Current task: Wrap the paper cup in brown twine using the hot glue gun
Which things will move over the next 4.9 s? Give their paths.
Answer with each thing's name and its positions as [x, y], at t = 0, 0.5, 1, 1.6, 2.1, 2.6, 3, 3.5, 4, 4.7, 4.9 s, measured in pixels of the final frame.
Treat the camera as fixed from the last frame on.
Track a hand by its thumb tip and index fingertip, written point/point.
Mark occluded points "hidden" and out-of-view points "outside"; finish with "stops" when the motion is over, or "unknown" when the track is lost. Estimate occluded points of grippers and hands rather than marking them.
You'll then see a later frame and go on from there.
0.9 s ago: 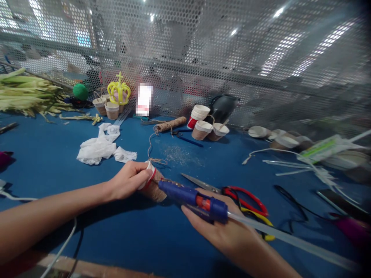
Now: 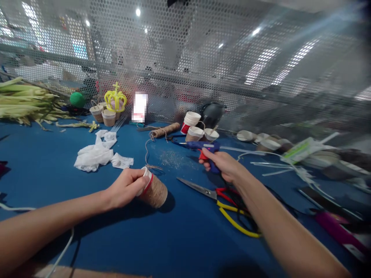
twine-wrapped paper cup: [154, 190] [155, 192] [159, 199] [158, 201] [158, 202] [159, 204] [160, 204] [160, 206] [159, 204] [156, 178] [155, 179]
blue hot glue gun: [205, 150] [192, 155] stops
brown twine strand: [147, 158] [147, 158] [146, 162] [166, 176] [165, 177] [164, 177] [162, 178] [161, 176] [161, 173] [153, 159] [153, 159]
left hand: [150, 178]/[151, 190] [151, 181]/[150, 195] [155, 195]/[153, 210] [156, 181]/[152, 192] [158, 180]/[154, 193] [157, 183]/[156, 196] [157, 186]/[157, 200] [156, 190]/[153, 206] [155, 190]/[150, 205] [148, 185]/[156, 173] [147, 185]/[156, 173]
right hand: [200, 150]/[200, 159] [189, 153]/[189, 155] [158, 160]/[140, 176] [167, 164]/[166, 171] [169, 164]/[168, 170] [166, 165]/[166, 172] [163, 169]/[163, 177] [160, 174]/[162, 183] [158, 174]/[159, 182] [159, 180]/[155, 171] [158, 180]/[155, 172]

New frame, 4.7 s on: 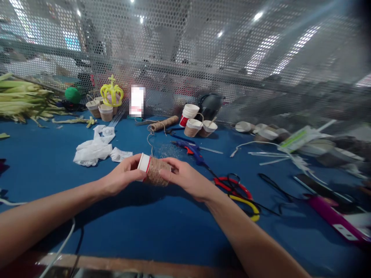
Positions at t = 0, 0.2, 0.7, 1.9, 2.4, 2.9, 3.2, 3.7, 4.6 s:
twine-wrapped paper cup: [155, 170] [154, 171] [154, 171] [153, 165] [153, 179] [159, 191] [163, 209] [162, 232] [153, 182]
brown twine strand: [152, 151] [151, 151] [151, 151] [150, 146] [154, 158] [158, 163] [156, 165] [164, 157] [140, 151]
left hand: [148, 176]/[155, 164] [147, 176]/[155, 165] [148, 173]/[156, 164] [146, 167]/[153, 161] [155, 169]/[154, 172] [160, 187]/[160, 190] [163, 205]/[165, 210] [165, 229]/[170, 234] [152, 168]/[156, 177]
right hand: [158, 171]/[154, 163] [157, 171]/[155, 164] [156, 173]/[155, 164] [155, 176]/[156, 156] [158, 190]/[155, 172] [166, 171]/[163, 162] [161, 176]/[153, 158] [162, 130]/[153, 124] [159, 188]/[156, 171]

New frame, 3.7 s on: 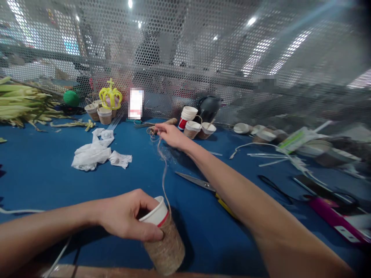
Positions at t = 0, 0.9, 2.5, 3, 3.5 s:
twine-wrapped paper cup: [163, 239] [153, 186] [149, 182] stops
blue hot glue gun: [190, 151] [190, 151] [187, 189] [184, 196] [185, 199]
brown twine strand: [163, 160] [139, 155] stops
left hand: [166, 236]/[171, 241] [152, 172]/[156, 181] [149, 169]/[154, 176] [150, 169]/[156, 176] [149, 168]/[152, 177]
right hand: [161, 133]/[152, 127] [158, 193]/[155, 174] [181, 197]/[179, 199] [179, 201]/[182, 206] [186, 206]/[181, 206]

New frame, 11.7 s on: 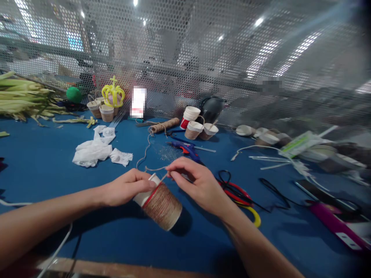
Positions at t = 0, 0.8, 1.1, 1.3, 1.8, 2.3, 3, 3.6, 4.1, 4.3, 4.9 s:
twine-wrapped paper cup: [161, 205] [157, 203] [158, 204] [158, 205] [160, 205] [160, 203] [152, 175] [156, 170] [158, 170] [157, 170] [154, 174]
brown twine strand: [166, 171] [168, 171] [167, 171] [165, 172] [162, 173] [157, 171] [147, 153] [147, 149] [148, 147] [147, 149] [147, 153]
left hand: [157, 186]/[156, 196] [158, 182]/[156, 193] [158, 183]/[154, 194] [159, 183]/[153, 195] [159, 185]/[153, 197] [158, 186]/[151, 201] [149, 156]/[154, 167] [152, 179]/[157, 166] [151, 186]/[162, 175] [154, 181]/[160, 170] [152, 162]/[153, 169]
right hand: [173, 172]/[168, 172] [177, 168]/[171, 170] [173, 168]/[168, 170] [172, 170]/[167, 172] [168, 173]/[163, 176] [165, 177]/[160, 181] [157, 183]/[158, 164] [158, 178]/[162, 162] [164, 176]/[164, 161] [160, 181]/[164, 163] [157, 186]/[161, 166]

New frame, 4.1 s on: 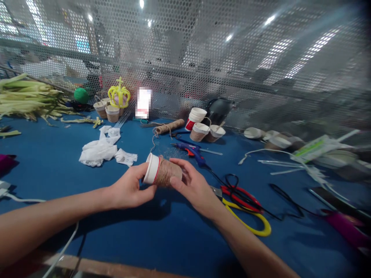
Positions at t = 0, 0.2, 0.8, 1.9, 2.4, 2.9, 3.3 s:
twine-wrapped paper cup: [163, 172] [162, 172] [159, 175] [155, 184] [153, 178] [150, 175] [150, 174]
blue hot glue gun: [193, 151] [193, 151] [193, 151] [192, 149] [205, 164] [188, 187] [185, 191]
brown twine strand: [153, 149] [152, 151] [152, 154] [156, 159] stops
left hand: [156, 188]/[167, 177] [159, 183]/[165, 172] [158, 164]/[158, 170] [157, 169]/[150, 179] [152, 164]/[147, 171] stops
right hand: [169, 178]/[169, 163] [165, 183]/[169, 165] [161, 188]/[167, 168] [190, 149]/[190, 149] [192, 175]/[189, 177] [180, 193]/[181, 194] [180, 196]/[181, 198]

